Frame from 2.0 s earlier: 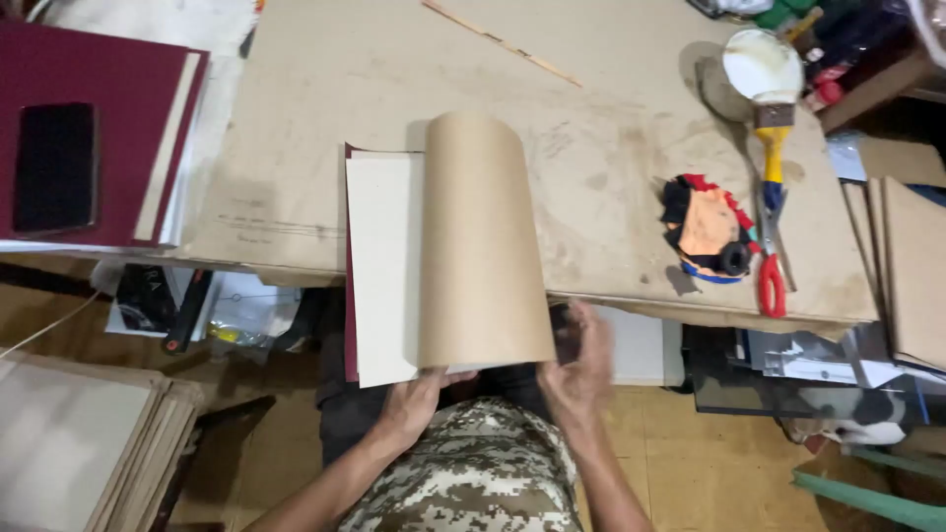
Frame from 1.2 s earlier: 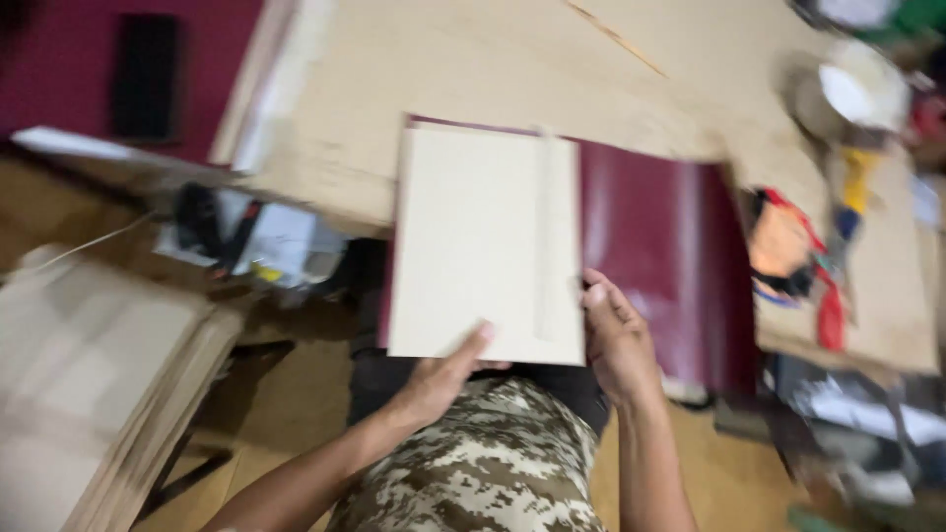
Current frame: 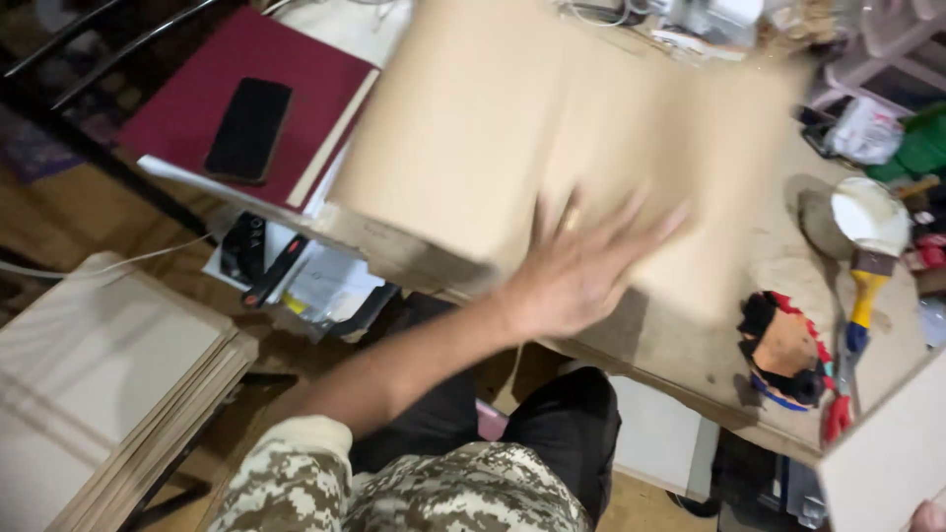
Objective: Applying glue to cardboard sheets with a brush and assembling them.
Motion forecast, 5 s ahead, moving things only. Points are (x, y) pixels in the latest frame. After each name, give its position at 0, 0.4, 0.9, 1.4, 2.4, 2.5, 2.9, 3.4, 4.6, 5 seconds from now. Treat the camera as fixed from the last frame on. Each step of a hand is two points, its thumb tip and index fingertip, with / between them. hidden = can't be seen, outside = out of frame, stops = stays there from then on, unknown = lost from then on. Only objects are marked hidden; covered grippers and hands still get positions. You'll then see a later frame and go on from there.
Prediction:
maroon cover sheet with brown paper backing: (569, 155) (518, 232) (552, 242) stops
cream cardboard sheet: (894, 451) (681, 311) (616, 280) (642, 276) (476, 229) (478, 231) (471, 220) (474, 220) (485, 224) (476, 221)
cream cardboard sheet: hidden hidden hidden hidden (634, 267) (634, 267) (634, 267) (624, 268) (616, 278) (611, 272)
narrow cardboard spine strip: (686, 306) (758, 328) (688, 290) (724, 270) (557, 267) (541, 254) (491, 226) stops
left hand: (628, 272)/(686, 215) (636, 371)/(635, 318) (584, 374)/(581, 364) (566, 360)/(563, 311) (477, 315)/(489, 341) (478, 317)/(486, 340) (459, 321)/(460, 365) (540, 333)/(547, 316) (451, 216)/(435, 199) (449, 226)/(407, 178)
right hand: (896, 506)/(901, 468) (731, 357)/(750, 336) (685, 327)/(687, 327) (718, 319)/(719, 317) (561, 295)/(561, 292) (542, 282)/(545, 277) (646, 345)/(648, 327) (690, 361)/(698, 350) (672, 336)/(687, 330) (662, 330)/(676, 327)

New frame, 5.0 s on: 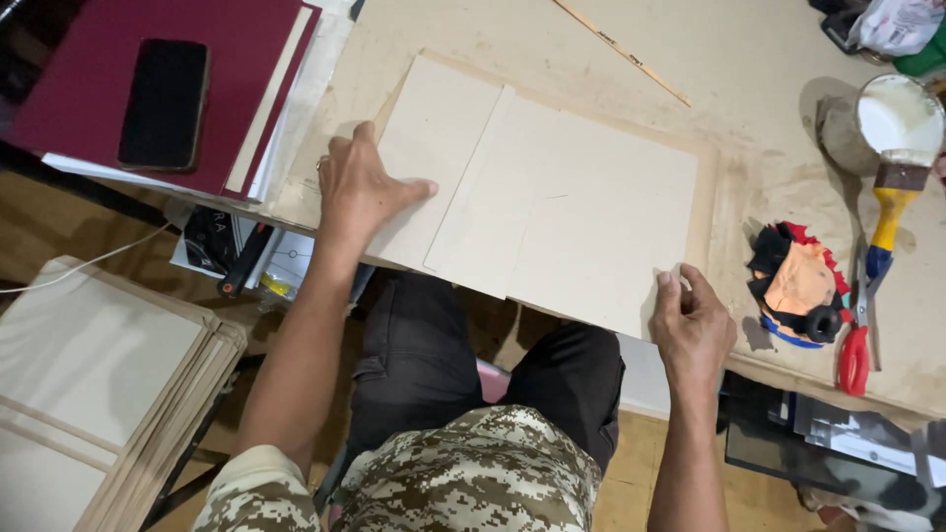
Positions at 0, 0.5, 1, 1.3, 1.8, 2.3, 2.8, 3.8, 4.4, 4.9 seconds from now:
cream cardboard sheet: (609, 222) (613, 224) (613, 219) (612, 219) (606, 222) (615, 228) (638, 229) stops
left hand: (421, 188)/(366, 137) (436, 182)/(378, 117) (438, 182)/(380, 121) (438, 182)/(380, 120) (439, 180)/(394, 133) (413, 158)/(381, 145) (425, 159)/(404, 146) stops
right hand: (669, 278)/(684, 271) (673, 278)/(691, 272) (667, 274)/(686, 268) (666, 276)/(686, 268) (671, 279)/(672, 287) (694, 286)/(692, 277) (728, 284)/(714, 273) (731, 289)/(711, 279) stops

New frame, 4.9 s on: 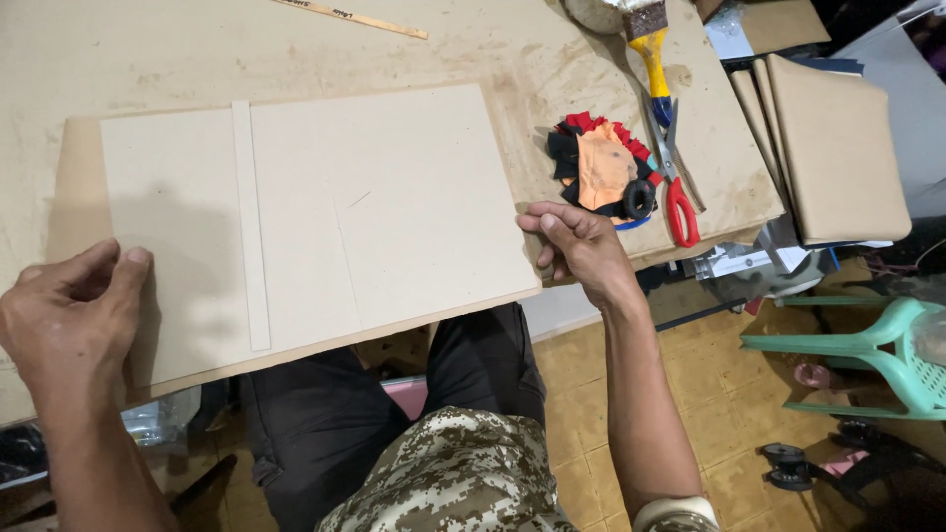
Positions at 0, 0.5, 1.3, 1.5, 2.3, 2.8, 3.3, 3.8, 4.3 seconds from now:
maroon cover sheet with brown paper backing: (300, 225) (300, 225) (300, 225) (300, 225) (313, 237) (304, 234) (328, 217) (328, 209) (308, 179)
orange, black and red cloth bundle: (603, 168) (603, 168) (617, 155) (638, 154) (650, 159) stops
red-handled scissors: (677, 191) (677, 191) (700, 219) (721, 215) hidden hidden hidden hidden hidden
left hand: (139, 249)/(106, 242) (143, 255)/(112, 247) (147, 267)/(112, 253) (140, 270)/(116, 255) (91, 295)/outside (108, 309)/(31, 260) (82, 248)/(60, 279) (110, 242)/(121, 231) (127, 231)/(118, 219)
right hand: (542, 216)/(526, 209) (542, 217)/(528, 212) (616, 168)/(625, 164) (639, 169)/(649, 161) (548, 274)/(544, 290) (547, 279)/(543, 305) (565, 254)/(573, 274) (534, 156)/(537, 157) (530, 178)/(524, 172)

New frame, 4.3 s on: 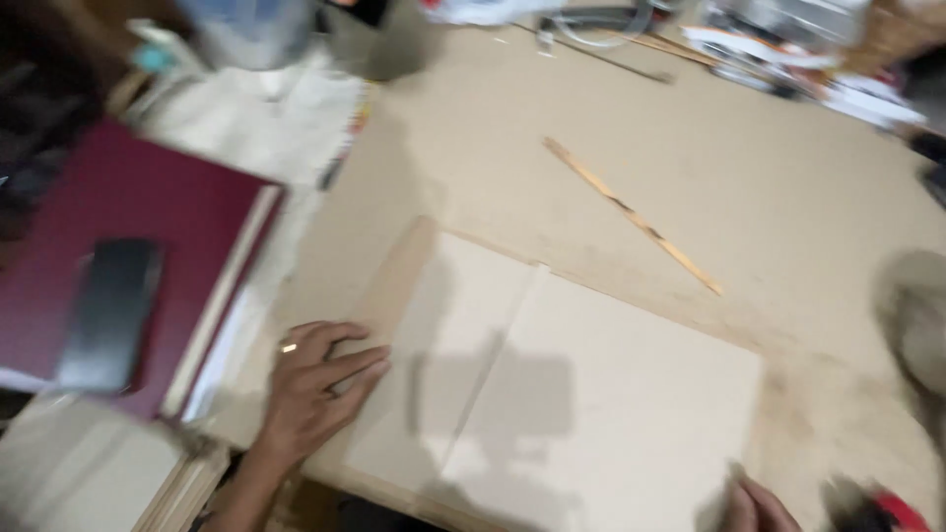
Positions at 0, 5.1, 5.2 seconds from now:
maroon cover sheet with brown paper backing: (540, 399) (537, 425) (537, 425)
left hand: (383, 361)/(385, 354) (358, 320)/(381, 309) (341, 337)/(375, 334)

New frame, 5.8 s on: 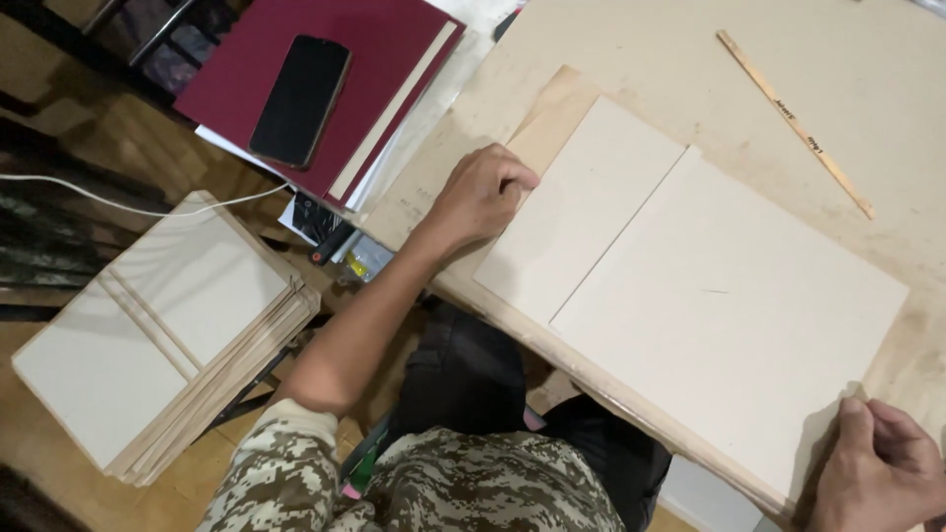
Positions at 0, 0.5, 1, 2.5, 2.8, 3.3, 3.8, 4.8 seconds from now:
left hand: (509, 185)/(528, 204) (514, 184)/(537, 190) (509, 186)/(528, 184) (504, 189)/(524, 184) (503, 196)/(518, 190) (503, 192)/(523, 188) (505, 196)/(529, 195) (471, 228)/(483, 216)
right hand: (859, 399)/(870, 405) (852, 395)/(860, 395) (872, 418)/(866, 403) (864, 418)/(856, 402) (847, 415)/(848, 404) (842, 413)/(846, 404) (854, 416)/(862, 410) (856, 407)/(867, 405)

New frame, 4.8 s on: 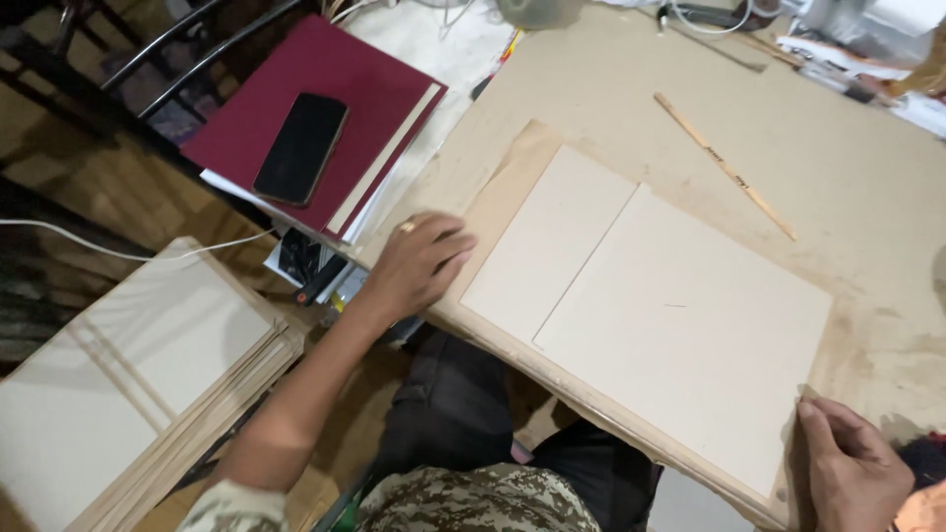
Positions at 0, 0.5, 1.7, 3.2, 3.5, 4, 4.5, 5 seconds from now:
glue brush with yellow and blue handle: outside outside outside outside (852, 365) (709, 389) (732, 368) (716, 359)
left hand: (461, 254)/(472, 244) (516, 300)/(521, 273) (614, 420)/(643, 378) (605, 389)/(653, 380) (621, 390)/(654, 380) (628, 396)/(653, 380) stops
right hand: (809, 401)/(818, 398) (829, 405)/(833, 401) outside outside (808, 363)/(828, 358) (739, 398)/(727, 377) (753, 364)/(737, 368) (712, 356)/(706, 340)

